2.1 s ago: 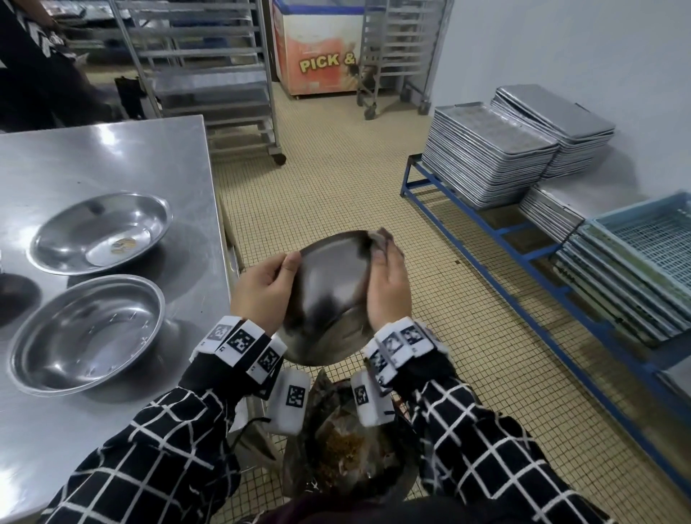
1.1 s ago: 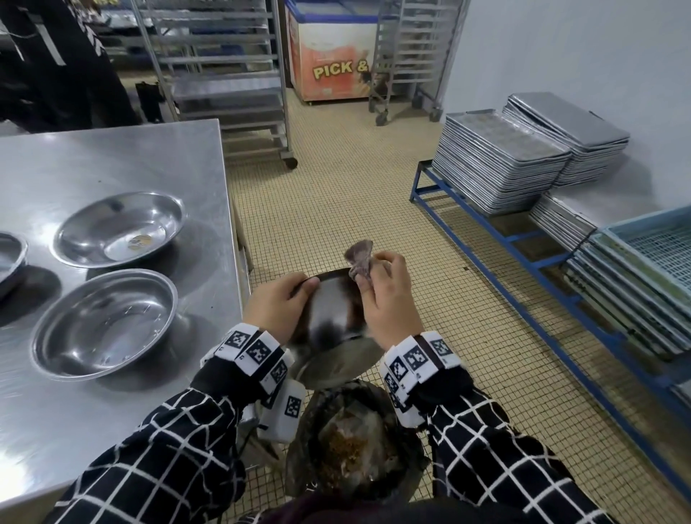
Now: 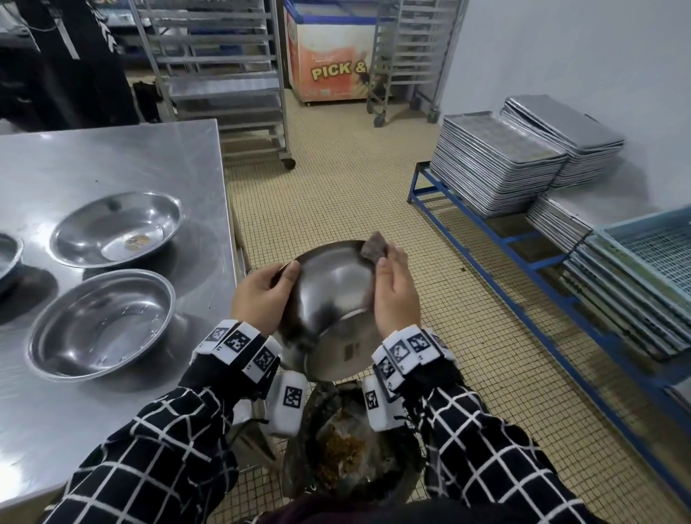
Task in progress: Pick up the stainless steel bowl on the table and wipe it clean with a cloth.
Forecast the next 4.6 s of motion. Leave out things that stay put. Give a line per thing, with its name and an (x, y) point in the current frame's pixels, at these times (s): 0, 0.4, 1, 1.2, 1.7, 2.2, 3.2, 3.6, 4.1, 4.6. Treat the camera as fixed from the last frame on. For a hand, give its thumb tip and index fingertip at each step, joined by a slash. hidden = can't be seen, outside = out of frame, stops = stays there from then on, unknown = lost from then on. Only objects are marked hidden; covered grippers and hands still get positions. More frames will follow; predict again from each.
large stainless steel bowl: (329, 310) (338, 331) (331, 346) (333, 342) (334, 319) (324, 316) (346, 337) (341, 328) (333, 323) (324, 308)
grey-purple cloth: (375, 246) (403, 287) (358, 286) (368, 289) (378, 262) (363, 267) (369, 277) (370, 264) (388, 278) (363, 262)
left hand: (294, 262)/(297, 281) (282, 290)/(290, 291) (302, 293)/(302, 303) (300, 287)/(299, 303) (300, 268)/(301, 290) (312, 267)/(309, 292) (326, 295)/(325, 287) (307, 272)/(310, 287) (284, 274)/(294, 287) (300, 266)/(311, 277)
right hand: (382, 260)/(388, 245) (409, 291)/(400, 300) (369, 288)/(369, 280) (371, 291)/(378, 281) (382, 275)/(382, 268) (337, 288)/(360, 256) (372, 278)/(374, 277) (369, 273)/(374, 262) (388, 277)/(375, 295) (347, 273)/(352, 252)

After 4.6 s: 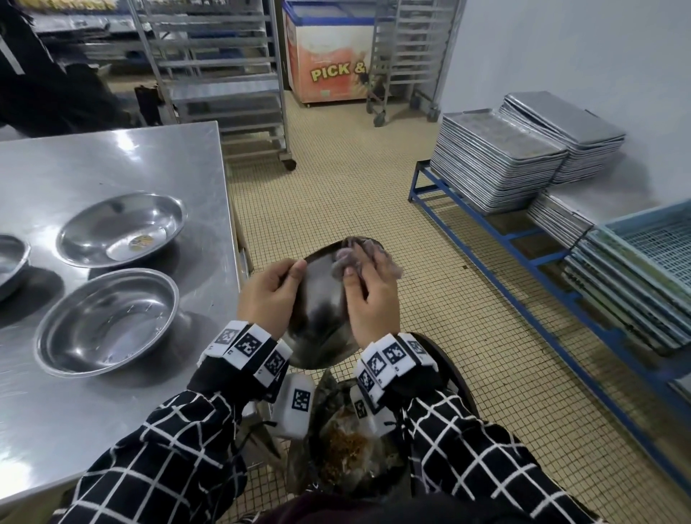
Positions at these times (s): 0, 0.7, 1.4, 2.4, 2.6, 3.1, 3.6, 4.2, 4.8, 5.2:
large stainless steel bowl: (324, 303) (336, 322) (328, 314) (348, 300) (350, 307) (352, 314) (342, 330) (350, 306) (353, 250) (338, 247)
grey-purple cloth: (362, 257) (406, 282) (344, 281) (405, 259) (424, 295) (406, 271) (370, 271) (415, 305) (438, 284) (421, 291)
left hand: (300, 261)/(311, 272) (285, 287)/(291, 284) (302, 263)/(301, 284) (306, 249)/(307, 269) (290, 256)/(296, 277) (311, 276)/(312, 264) (328, 273)/(325, 285) (305, 262)/(310, 283) (312, 269)/(310, 271) (291, 270)/(290, 264)
right hand: (346, 268)/(351, 247) (399, 278)/(395, 284) (339, 297)/(339, 272) (404, 255)/(393, 259) (419, 288)/(409, 292) (407, 267)/(402, 267) (376, 273)/(378, 264) (427, 274)/(399, 302) (409, 286)/(409, 284) (419, 286)/(415, 302)

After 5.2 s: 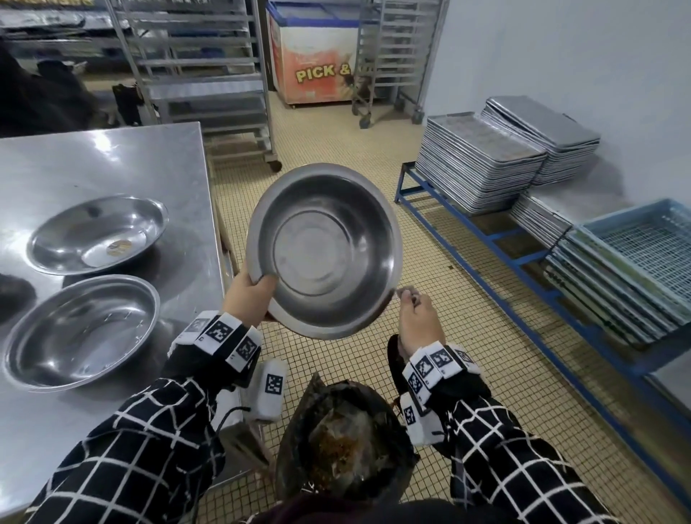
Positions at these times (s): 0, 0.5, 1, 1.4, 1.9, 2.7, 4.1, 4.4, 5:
large stainless steel bowl: (324, 251) (342, 279) (343, 257) (351, 242) (342, 219) (322, 204) (271, 197) (299, 212) (307, 212)
grey-purple cloth: (408, 294) (351, 252) (333, 290) (362, 256) (308, 296) (298, 278) (361, 275) (276, 278) (279, 263)
left hand: (276, 275)/(275, 268) (295, 282)/(304, 270) (286, 267)/(293, 253) (294, 264)/(289, 227) (286, 241)/(287, 242) (268, 231)/(269, 222) (245, 261)/(244, 248) (259, 255)/(260, 251) (259, 243)/(258, 236)
right hand: (405, 289)/(402, 304) (358, 262)/(355, 250) (340, 295)/(330, 287) (368, 262)/(367, 243) (316, 308)/(312, 300) (313, 282)/(307, 263) (367, 255)/(358, 259) (283, 283)/(280, 255) (277, 284)/(268, 258)

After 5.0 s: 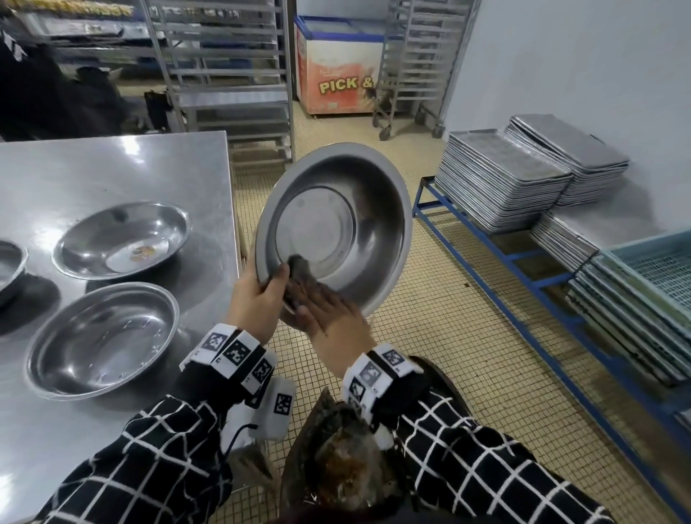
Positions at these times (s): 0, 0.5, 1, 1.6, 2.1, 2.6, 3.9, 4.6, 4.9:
large stainless steel bowl: (334, 233) (346, 235) (344, 261) (315, 219) (334, 220) (327, 224) (352, 240) (317, 237) (328, 248)
grey-purple cloth: (302, 283) (402, 247) (429, 259) (384, 304) (317, 288) (311, 284) (439, 270) (299, 282) (328, 293)
left hand: (283, 263)/(283, 255) (306, 266)/(300, 254) (284, 282)/(290, 277) (280, 282)/(281, 279) (287, 254)/(287, 254) (274, 253)/(274, 252) (312, 287)/(274, 250) (280, 274)/(275, 264) (281, 273)/(281, 262)
right hand: (299, 305)/(291, 277) (380, 275)/(393, 245) (411, 258)/(419, 261) (403, 270)/(396, 270) (297, 312)/(292, 276) (311, 307)/(304, 289) (415, 268)/(423, 270) (300, 314)/(300, 295) (326, 312)/(330, 294)

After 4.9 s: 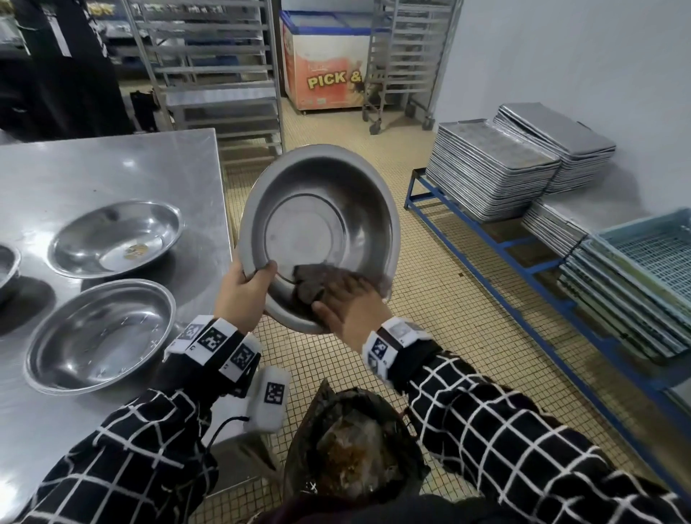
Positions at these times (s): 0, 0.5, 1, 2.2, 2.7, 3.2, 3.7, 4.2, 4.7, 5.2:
large stainless steel bowl: (320, 236) (331, 232) (345, 265) (306, 226) (313, 232) (320, 244) (337, 267) (340, 247) (334, 266) (342, 264)
grey-purple cloth: (322, 281) (357, 287) (425, 231) (321, 262) (342, 268) (369, 258) (403, 229) (418, 242) (415, 246) (420, 233)
left hand: (275, 261)/(274, 252) (280, 259)/(280, 250) (296, 288)/(299, 281) (263, 248)/(262, 243) (261, 245)/(269, 242) (272, 251)/(278, 257) (285, 271)/(294, 273) (284, 264)/(287, 263) (271, 274)/(274, 270) (268, 254)/(271, 247)
right hand: (320, 299)/(324, 283) (336, 308)/(341, 285) (413, 245)/(423, 237) (310, 291)/(302, 279) (323, 296)/(329, 281) (364, 275)/(371, 247) (419, 229)/(420, 237) (413, 247)/(411, 264) (411, 248)/(412, 259) (414, 244)/(416, 251)

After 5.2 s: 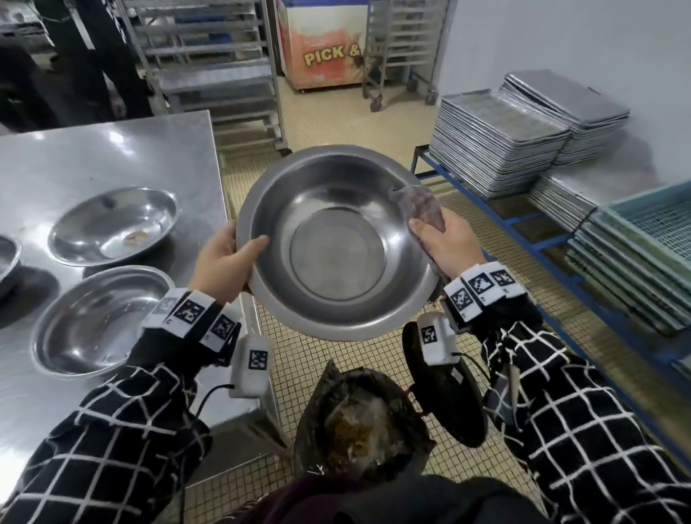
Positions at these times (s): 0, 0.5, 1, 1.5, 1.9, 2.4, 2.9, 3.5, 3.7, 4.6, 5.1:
large stainless steel bowl: (339, 242) (341, 207) (329, 225) (342, 201) (327, 209) (340, 192) (335, 207) (313, 290) (238, 326) outside outside
grey-purple cloth: (419, 207) (424, 217) (415, 205) (428, 203) (419, 198) (431, 196) (431, 202) (395, 240) (321, 253) outside (1, 420)
left hand: (262, 234)/(265, 227) (284, 242)/(285, 250) (250, 227)/(251, 231) (283, 245)/(277, 244) (252, 224)/(246, 228) (275, 225)/(273, 221) (257, 226)/(265, 243) (233, 274)/(234, 273) (142, 328)/(142, 319) outside outside
right hand: (413, 219)/(415, 226) (417, 218)/(418, 229) (412, 209)/(414, 220) (418, 206)/(420, 216) (412, 200)/(414, 212) (416, 205)/(422, 210) (424, 207)/(424, 217) (390, 262)/(395, 258) (318, 270)/(325, 268) outside outside/(22, 384)

